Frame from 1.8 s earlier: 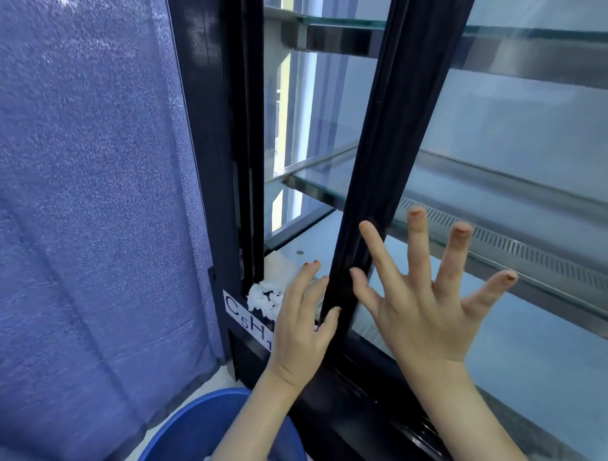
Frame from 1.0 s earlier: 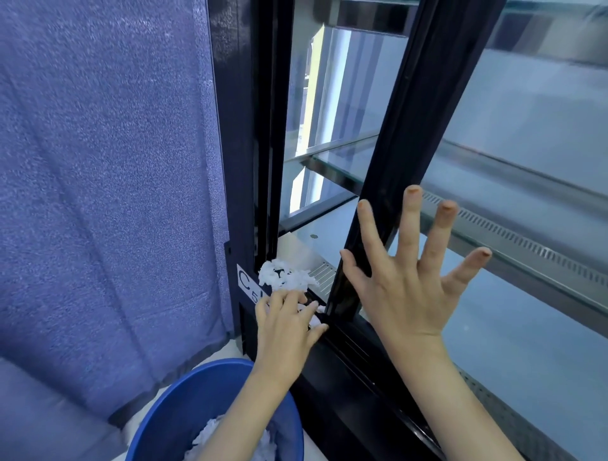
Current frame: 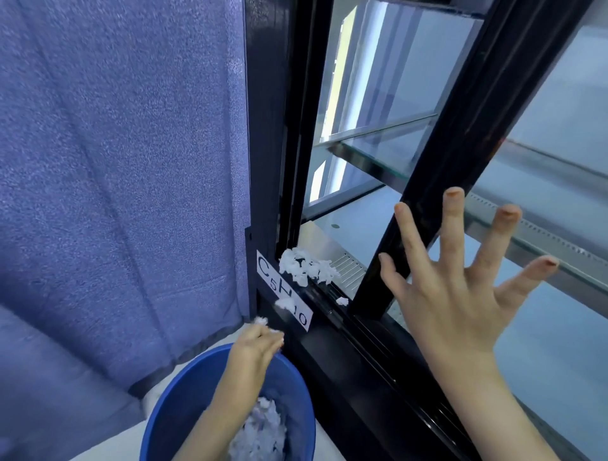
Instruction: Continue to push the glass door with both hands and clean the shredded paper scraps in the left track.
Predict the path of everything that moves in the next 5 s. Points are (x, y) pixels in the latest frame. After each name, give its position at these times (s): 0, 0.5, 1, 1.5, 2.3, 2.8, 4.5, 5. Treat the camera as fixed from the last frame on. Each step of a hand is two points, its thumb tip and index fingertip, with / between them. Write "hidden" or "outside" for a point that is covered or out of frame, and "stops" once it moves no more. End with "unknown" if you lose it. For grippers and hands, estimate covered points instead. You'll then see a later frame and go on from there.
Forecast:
small wad of white paper scraps: (262, 323) (246, 403) hidden hidden hidden hidden hidden hidden
pinch of white paper scraps: (292, 268) (292, 268) (292, 268) (292, 268) (292, 268) (299, 271) (254, 393) hidden
left hand: (281, 342)/(286, 352) (262, 400)/(266, 388) (331, 306)/(333, 289) (345, 290)/(340, 295) (276, 368)/(275, 353) (303, 288)/(297, 262) (248, 397)/(256, 382) (325, 286)/(323, 263)
right hand: (387, 245)/(412, 202) (390, 244)/(412, 202) (387, 244)/(409, 202) (394, 253)/(418, 211) (402, 256)/(421, 215) stops

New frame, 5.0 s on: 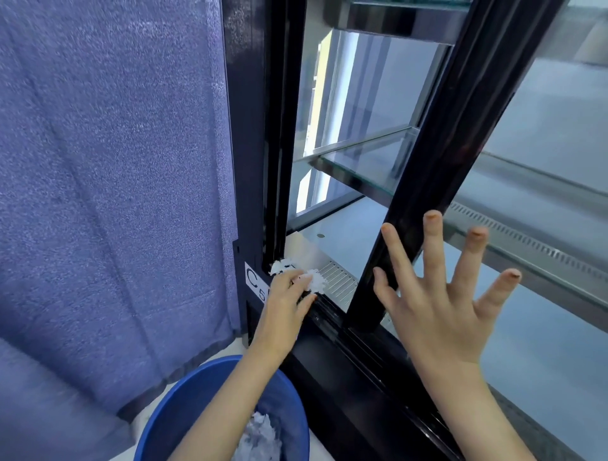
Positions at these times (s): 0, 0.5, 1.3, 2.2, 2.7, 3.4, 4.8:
clump of white paper scraps: (313, 281) (319, 277) (290, 276) hidden hidden hidden hidden
small white paper shred: (290, 281) (290, 281) (290, 281) (290, 281) (290, 281) (290, 281) (306, 280)
left hand: (311, 293)/(308, 271) (314, 277)/(323, 276) (281, 279)/(287, 269) (260, 369)/(265, 359) (284, 276)/(279, 261) (278, 270)/(280, 258) (297, 274)/(302, 252)
right hand: (380, 261)/(394, 222) (378, 262)/(393, 224) (382, 265)/(397, 225) (382, 263)/(398, 225) (392, 272)/(406, 234) (393, 273)/(410, 235) (393, 277)/(411, 238)

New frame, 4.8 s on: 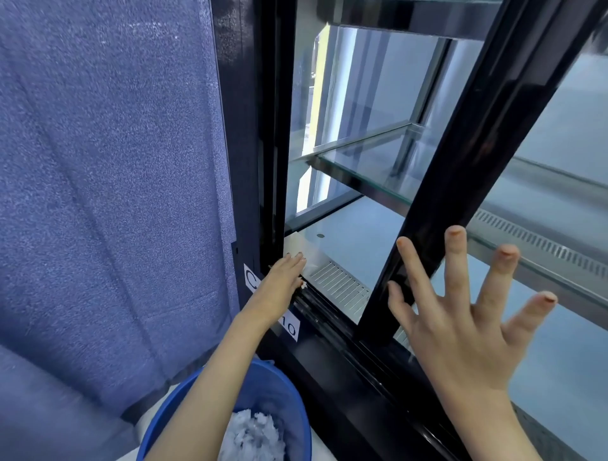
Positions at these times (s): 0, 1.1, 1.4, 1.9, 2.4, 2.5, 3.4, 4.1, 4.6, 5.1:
black-framed sliding glass door: (532, 242) (532, 242) (532, 242) (532, 242) (532, 242) (545, 234) (507, 200) (492, 200) (476, 188) (459, 190)
small white paper shred: (302, 283) (274, 369) hidden hidden hidden hidden hidden hidden hidden hidden
left hand: (296, 275)/(301, 253) (262, 365)/(269, 369) (270, 363)/(279, 336) (352, 328)/(350, 334) (377, 328)/(363, 280) (373, 322)/(355, 276) (347, 302)/(331, 255) (305, 296)/(324, 246) (358, 290)/(340, 240) (344, 314)/(323, 231)
right hand: (392, 279)/(408, 239) (393, 280)/(407, 240) (393, 280)/(408, 239) (393, 279)/(409, 238) (401, 283)/(412, 242) (403, 286)/(422, 241) (388, 267)/(419, 218) (391, 266)/(386, 255) (400, 273)/(392, 231) (399, 279)/(401, 249)

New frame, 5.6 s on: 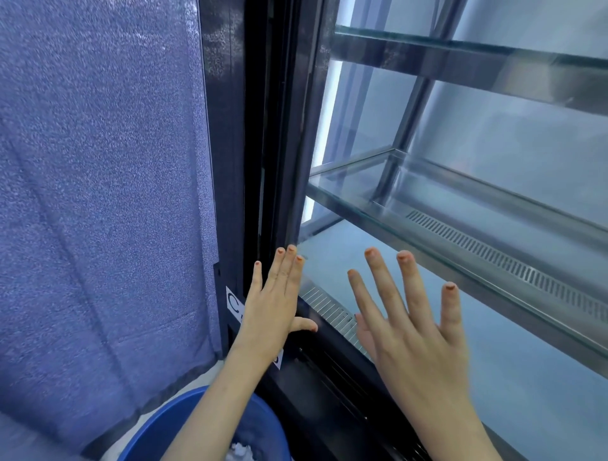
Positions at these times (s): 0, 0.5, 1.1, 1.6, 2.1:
black-framed sliding glass door: (432, 228) (425, 226) (417, 225) (419, 225) (422, 226)
left hand: (316, 333)/(293, 244) (304, 333)/(286, 245) (299, 325)/(277, 242) (301, 327)/(279, 236) (302, 329)/(278, 237)
right hand: (370, 308)/(364, 262) (359, 301)/(351, 254) (353, 292)/(342, 248) stops

